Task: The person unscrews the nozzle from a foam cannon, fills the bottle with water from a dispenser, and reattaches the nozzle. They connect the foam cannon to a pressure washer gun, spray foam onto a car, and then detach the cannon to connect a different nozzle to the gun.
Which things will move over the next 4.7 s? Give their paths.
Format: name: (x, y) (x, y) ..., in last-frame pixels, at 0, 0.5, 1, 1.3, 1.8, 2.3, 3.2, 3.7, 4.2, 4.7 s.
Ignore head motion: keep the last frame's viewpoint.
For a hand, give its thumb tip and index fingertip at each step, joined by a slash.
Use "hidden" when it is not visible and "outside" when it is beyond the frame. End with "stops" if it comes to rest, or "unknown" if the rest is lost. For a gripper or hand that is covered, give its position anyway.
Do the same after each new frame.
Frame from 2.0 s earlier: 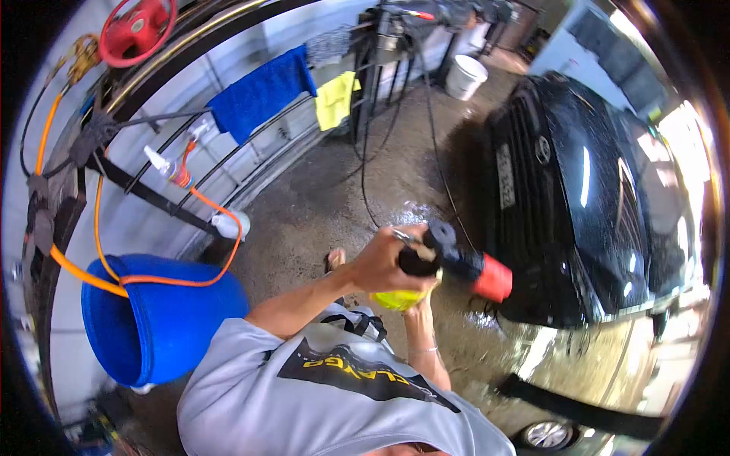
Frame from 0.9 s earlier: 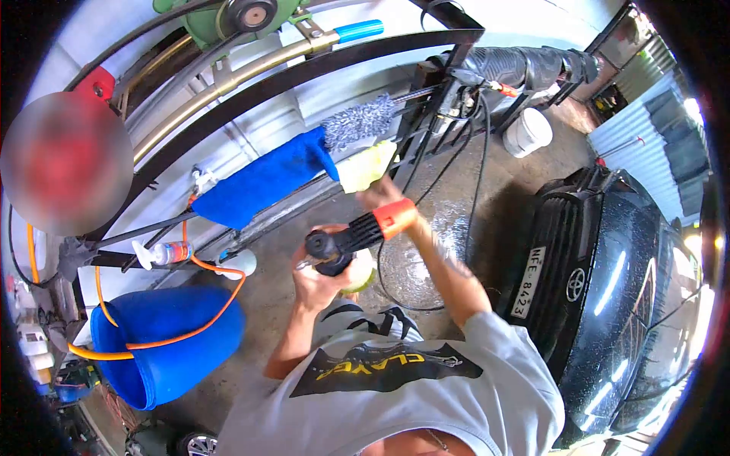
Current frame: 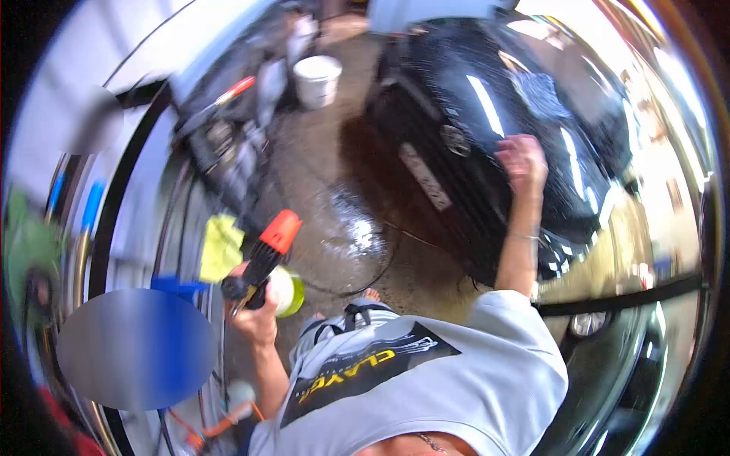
foam cannon with yellow soap bottle: (266, 277) (382, 219) (392, 210) (383, 221) (305, 222) (242, 203) (216, 56) (210, 18) (133, 49) (120, 86)
gray-blue shaggy wash mitt: (537, 95) (558, 118) (558, 118) (558, 118) (558, 118) (558, 118) hidden hidden hidden hidden
left hand: (271, 282)/(249, 264) (404, 214)/(394, 194) (411, 203)/(402, 195) (404, 214)/(390, 204) (336, 216)/(308, 195) (262, 197)/(235, 193) (216, 40)/(210, 45) (228, 5)/(207, 10) outside/(136, 7) (123, 61)/(99, 80)
right hand: (522, 142)/(515, 137) (408, 213)/(381, 209) (395, 203)/(371, 219) (375, 211)/(358, 245) (311, 208)/(298, 241) (248, 146)/(239, 142) (227, 83)/(227, 38) (207, 41)/(219, 14) (123, 28)/(118, 16) (107, 81)/(103, 71)

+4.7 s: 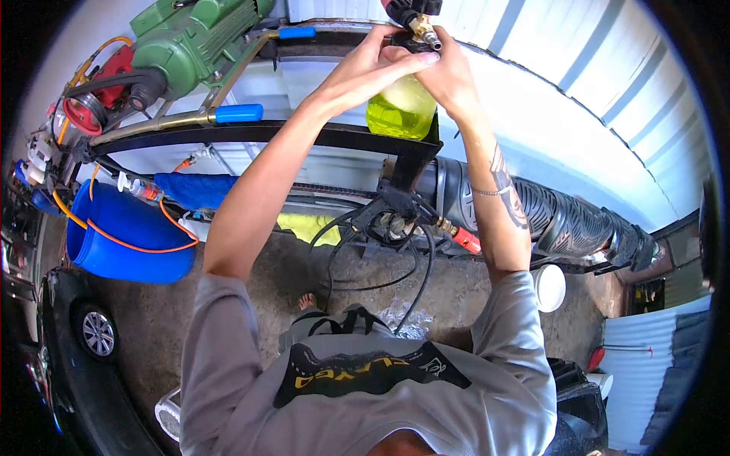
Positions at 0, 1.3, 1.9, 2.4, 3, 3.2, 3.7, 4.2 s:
black pressure washer gun: (401, 203) (427, 201) (267, 303) (241, 319) (228, 313) (236, 313) (249, 313) (282, 317)
small red spray nozzle: (465, 239) (488, 208) (282, 227) (234, 251) (295, 117) (300, 119) stops
black pressure hose: (428, 271) (441, 277) (374, 257) (334, 276) (285, 259) (283, 252) (312, 241) (330, 247)
left hand: (424, 60)/(403, 34) (412, 210)/(427, 185) (266, 257)/(294, 264) (235, 287)/(250, 287) (215, 276)/(233, 281) (219, 274)/(236, 278) (233, 275)/(248, 277) (271, 279)/(288, 285)
right hand: (394, 51)/(421, 31) (517, 207)/(505, 195) (269, 223)/(277, 207) (222, 247)/(230, 238) (287, 96)/(311, 107) (299, 98)/(315, 107) outside outside/(407, 4)

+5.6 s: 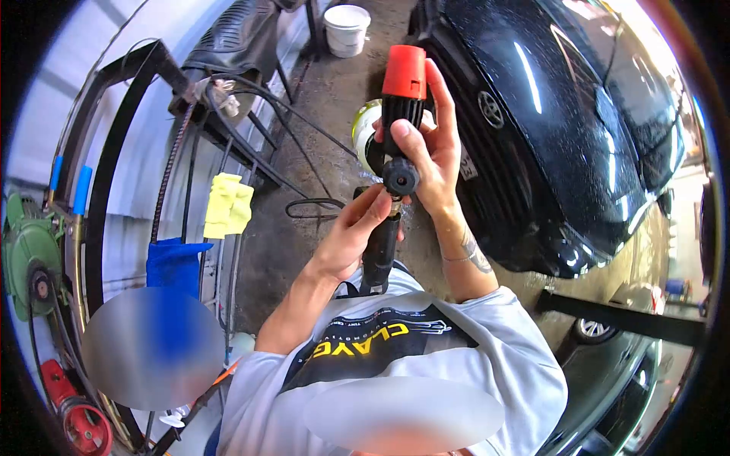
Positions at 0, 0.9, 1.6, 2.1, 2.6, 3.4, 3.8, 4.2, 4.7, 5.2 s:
foam cannon with yellow soap bottle: (396, 131) (420, 339) (399, 357) (410, 382) (412, 373) (453, 348) (521, 362) (558, 379) (577, 390) (589, 410)
black pressure washer gun: (380, 249) (393, 418) (359, 430) (365, 440) (366, 432) (409, 424) (487, 434) (512, 446) outside outside
black pressure hose: (314, 205) (364, 377) (319, 390) (331, 402) (333, 389) (347, 393) (407, 431) (441, 432) (477, 433) (485, 428)
left hand: (382, 196)/(403, 191) (397, 396)/(414, 391) (368, 408)/(386, 406) (381, 421)/(397, 421) (388, 415)/(399, 414) (438, 399)/(448, 406) (517, 400)/(518, 418) (548, 430)/(539, 425) (561, 440)/(554, 437) (484, 394)/(488, 387)
right hand: (395, 126)/(429, 67) (417, 381)/(456, 350) (389, 404)/(424, 375) (408, 440)/(427, 394) (413, 412)/(425, 397) (463, 386)/(475, 367) (466, 433)/(470, 428) (500, 438)/(500, 437) (526, 450)/(524, 449) outside

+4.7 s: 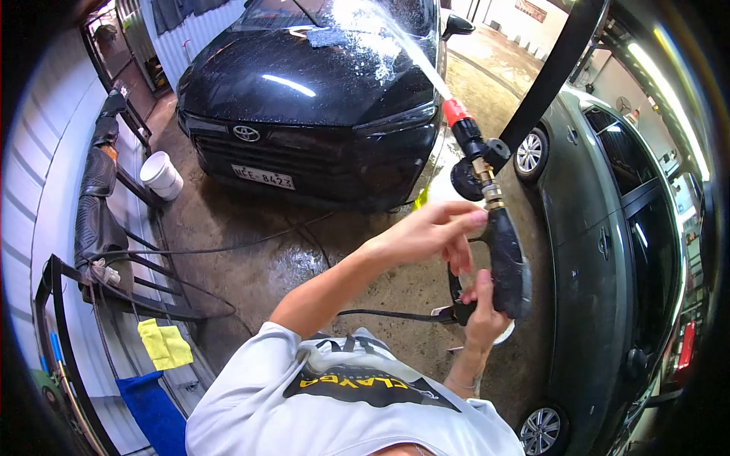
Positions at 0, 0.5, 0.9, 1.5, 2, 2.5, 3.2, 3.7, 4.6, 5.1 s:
foam cannon with yellow soap bottle: (463, 173) (451, 147) (256, 150) (368, 253) (373, 373) (492, 394) (609, 298) (578, 229) (566, 172) (577, 127)
black pressure washer gun: (504, 268) (494, 260) (291, 225) (393, 376) (445, 430) (519, 454) (624, 373) (610, 268) (588, 188) (600, 152)
black pressure hose: (382, 313) (333, 292) (285, 312) (297, 352) (363, 407) (397, 427) (455, 369) (472, 314) (522, 228) (532, 190)
left hand: (473, 206)/(483, 220) (384, 283)/(396, 276) (313, 333)/(319, 327) (296, 335)/(300, 333) (332, 368)/(331, 365) (354, 379)/(355, 375) (362, 333)/(361, 327) (366, 294)/(357, 296) (427, 239)/(421, 243) (443, 224)/(437, 226)
right hand: (484, 270)/(482, 271) (458, 259)/(461, 260) (273, 240)/(280, 238) (370, 375)/(357, 387) (429, 440)/(435, 434) outside (615, 379)/(600, 391) (607, 273)/(602, 286) (584, 191)/(585, 193) (597, 155)/(596, 159)

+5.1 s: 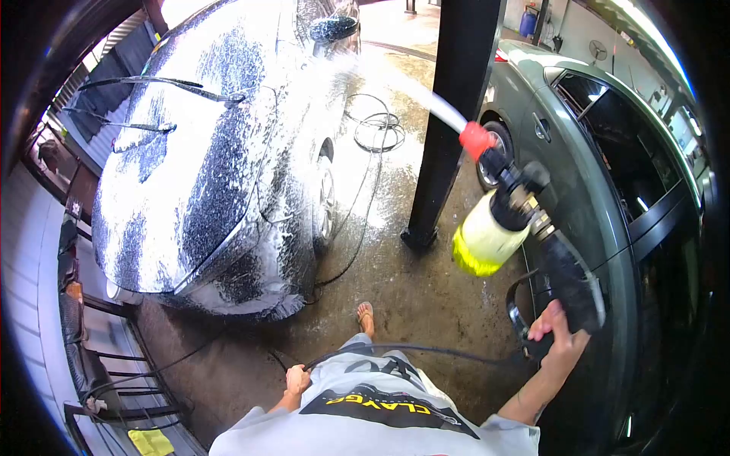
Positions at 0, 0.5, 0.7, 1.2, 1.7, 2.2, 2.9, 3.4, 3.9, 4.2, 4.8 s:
foam cannon with yellow soap bottle: (505, 211) (438, 82) (414, 49) (380, 50) (400, 15) (427, 6) (449, 6) (447, 3) (455, 6) outside outside
black pressure washer gun: (568, 285) (492, 115) (457, 75) (403, 56) (420, 17) (444, 8) (466, 8) (463, 2) (467, 5) outside outside
black pressure hose: (405, 347) (392, 252) (360, 153) (365, 104) (384, 48) (404, 33) (434, 35) (436, 22) (449, 22) (449, 15) (448, 10)
left hand: (309, 367)/(305, 366) (316, 323)/(313, 324) unknown
right hand: (556, 299)/(551, 308) (479, 123)/(480, 131) (444, 82)/(444, 87) (396, 59)/(398, 63) (416, 19)/(418, 22) (440, 9)/(440, 13) (464, 10)/(464, 13) (463, 3)/(463, 5) (467, 6)/(467, 7) (467, 1)/(468, 3) outside

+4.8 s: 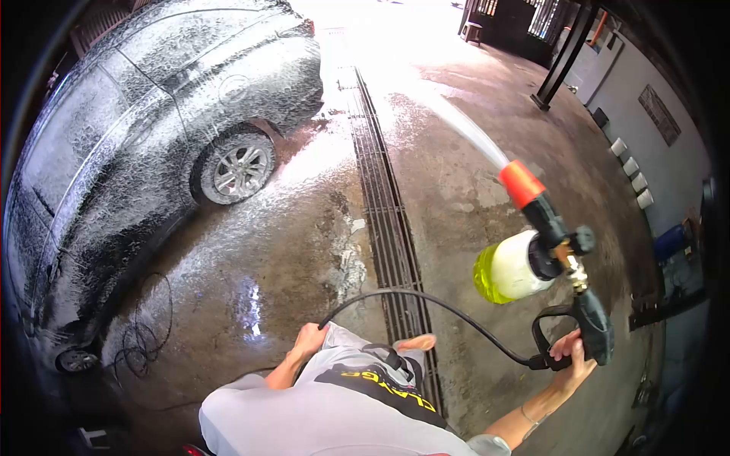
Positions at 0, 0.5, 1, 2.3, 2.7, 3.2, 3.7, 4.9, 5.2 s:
foam cannon with yellow soap bottle: (536, 254) (570, 165) (563, 112) (498, 3) (481, 7) outside outside outside outside
black pressure washer gun: (591, 326) (608, 183) (589, 114) (515, 6) (493, 4) outside outside outside outside
black pressure hose: (424, 296) (529, 211) (536, 144) (500, 40) (488, 30) (460, 11) (437, 1) outside outside
left hand: (328, 323)/(321, 331) (461, 264)/(454, 276) (512, 181)/(509, 189) (496, 77)/(499, 84) (486, 60)/(488, 65) (461, 38)/(463, 43) (443, 28)/(445, 32) (407, 12)/(411, 14) (400, 9)/(403, 12)
right hand: (577, 337)/(570, 335) (606, 188)/(605, 191) (588, 113)/(588, 118) (516, 10)/(517, 13) (495, 6)/(495, 7) outside outside outside outside

